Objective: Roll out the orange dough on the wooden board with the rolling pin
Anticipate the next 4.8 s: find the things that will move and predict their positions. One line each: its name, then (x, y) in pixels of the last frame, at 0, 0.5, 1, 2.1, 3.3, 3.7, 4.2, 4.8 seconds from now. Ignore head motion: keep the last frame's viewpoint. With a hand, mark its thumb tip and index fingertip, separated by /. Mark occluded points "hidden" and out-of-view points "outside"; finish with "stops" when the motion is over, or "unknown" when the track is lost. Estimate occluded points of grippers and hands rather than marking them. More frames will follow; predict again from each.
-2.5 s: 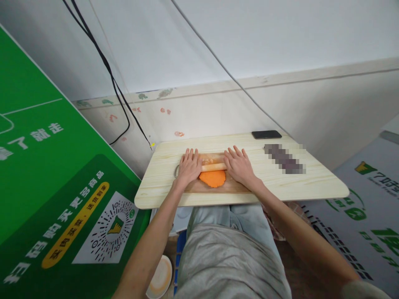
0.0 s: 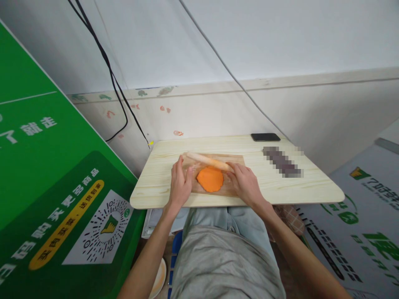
wooden rolling pin: (211, 162) (213, 150) (215, 148) (212, 164) (210, 158) stops
orange dough: (210, 179) (212, 179) (214, 175) (210, 171) stops
left hand: (191, 169)/(182, 154) (206, 170)/(208, 163) (214, 164)/(211, 157) (200, 157)/(199, 150) (196, 143)/(194, 146) (197, 147)/(199, 147) (206, 163)/(208, 159) (209, 162)/(208, 157)
right hand: (228, 172)/(225, 164) (223, 161)/(221, 155) (224, 159)/(221, 152) (219, 159)/(217, 154) (217, 149)/(216, 151) (217, 145)/(217, 148) (218, 155)/(215, 152) (218, 156)/(211, 154)

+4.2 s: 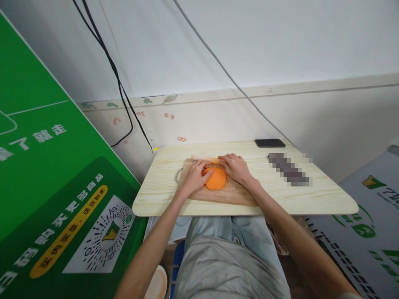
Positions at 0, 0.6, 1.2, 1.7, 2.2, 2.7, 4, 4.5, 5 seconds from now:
right hand: (222, 161)/(218, 158) (221, 163)/(215, 160) (217, 166)/(213, 163) (216, 166)/(215, 168) (216, 166)/(214, 168) (217, 166)/(214, 164) stops

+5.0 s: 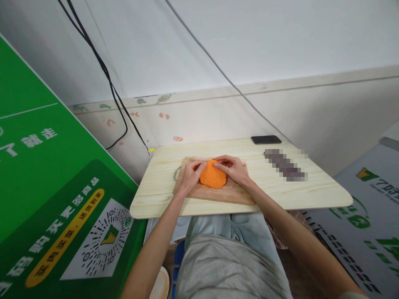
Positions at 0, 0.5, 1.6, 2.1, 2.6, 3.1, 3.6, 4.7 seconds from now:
left hand: (206, 162)/(209, 166) (207, 162)/(209, 166) (208, 162)/(209, 165) (207, 160)/(205, 158) (206, 160)/(202, 158) (205, 160)/(200, 159) (207, 161)/(205, 161) (207, 161)/(205, 160)
right hand: (213, 163)/(212, 161) (213, 164)/(212, 161) (213, 164)/(211, 162) (212, 165)/(210, 153) (215, 161)/(213, 156) stops

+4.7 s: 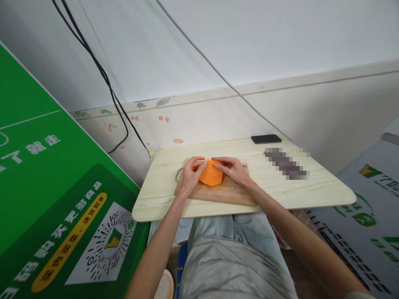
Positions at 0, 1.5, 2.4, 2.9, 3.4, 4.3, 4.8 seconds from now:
wooden rolling pin: (211, 160) (211, 160) (211, 160) (211, 160) (216, 161) (219, 175) (222, 180)
orange dough: (211, 173) (213, 176) (213, 176) (214, 178) stops
left hand: (207, 162)/(205, 161) (211, 166)/(210, 166) (210, 164)/(209, 164) (212, 162)/(212, 164) (207, 159)/(212, 156) (206, 166)/(209, 157) (208, 174)/(206, 163)
right hand: (214, 164)/(211, 159) (213, 167)/(209, 163) (213, 165)/(210, 164) (213, 163)/(213, 168) (227, 164)/(224, 159) (232, 167)/(227, 159) (235, 174)/(235, 164)

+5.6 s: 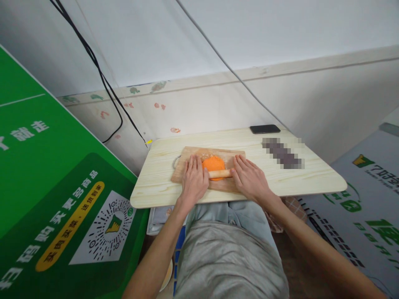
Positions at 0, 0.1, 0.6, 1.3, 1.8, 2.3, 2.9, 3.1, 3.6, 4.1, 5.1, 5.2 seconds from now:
wooden rolling pin: (218, 174) (218, 170) (216, 160) (215, 155) (217, 167) (218, 177) (218, 174) (217, 171) (212, 164) (213, 169) (208, 176) (207, 177)
left hand: (205, 169)/(200, 156) (205, 164)/(200, 152) (203, 145)/(197, 137) (203, 139)/(198, 133) (204, 158)/(199, 148) (205, 175)/(202, 159) (204, 170)/(202, 156) (205, 164)/(204, 153) (194, 152)/(199, 149) (207, 149)/(207, 144) (198, 160)/(199, 152) (198, 160)/(198, 153)
right hand: (233, 169)/(232, 157) (231, 164)/(230, 154) (225, 148)/(224, 137) (223, 139)/(224, 131) (229, 158)/(230, 148) (232, 178)/(229, 162) (232, 173)/(231, 161) (230, 166)/(228, 159) (227, 168)/(226, 165) (220, 172)/(220, 161) (217, 183)/(220, 165) (218, 184)/(218, 166)

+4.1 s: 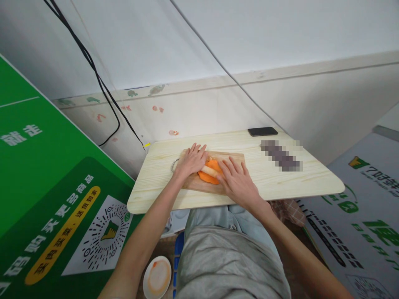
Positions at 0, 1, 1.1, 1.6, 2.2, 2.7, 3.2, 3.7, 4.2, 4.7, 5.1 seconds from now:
wooden rolling pin: (211, 172) (206, 180) (206, 181) (208, 176) (225, 155) (226, 159) stops
orange dough: (211, 171) (211, 171) (211, 171) (211, 171) (211, 171) (203, 166) (204, 169) (205, 170) (206, 171) (206, 168) (204, 165)
left hand: (205, 152)/(205, 146) (196, 163)/(197, 155) (196, 164)/(196, 156) (197, 157)/(193, 150) (209, 165)/(208, 155) (203, 156)/(201, 149) (203, 157)/(203, 155) (204, 158)/(204, 155) (204, 157)/(205, 160) (203, 155)/(202, 155) (198, 153)/(198, 157)
right hand: (218, 175)/(218, 164) (216, 186)/(218, 168) (216, 188)/(217, 170) (218, 180)/(215, 170) (228, 158)/(227, 156) (208, 154)/(203, 148) (206, 157)/(202, 153) (206, 158)/(203, 157) (206, 158)/(204, 159) (206, 157)/(205, 155) (205, 157)/(204, 150)

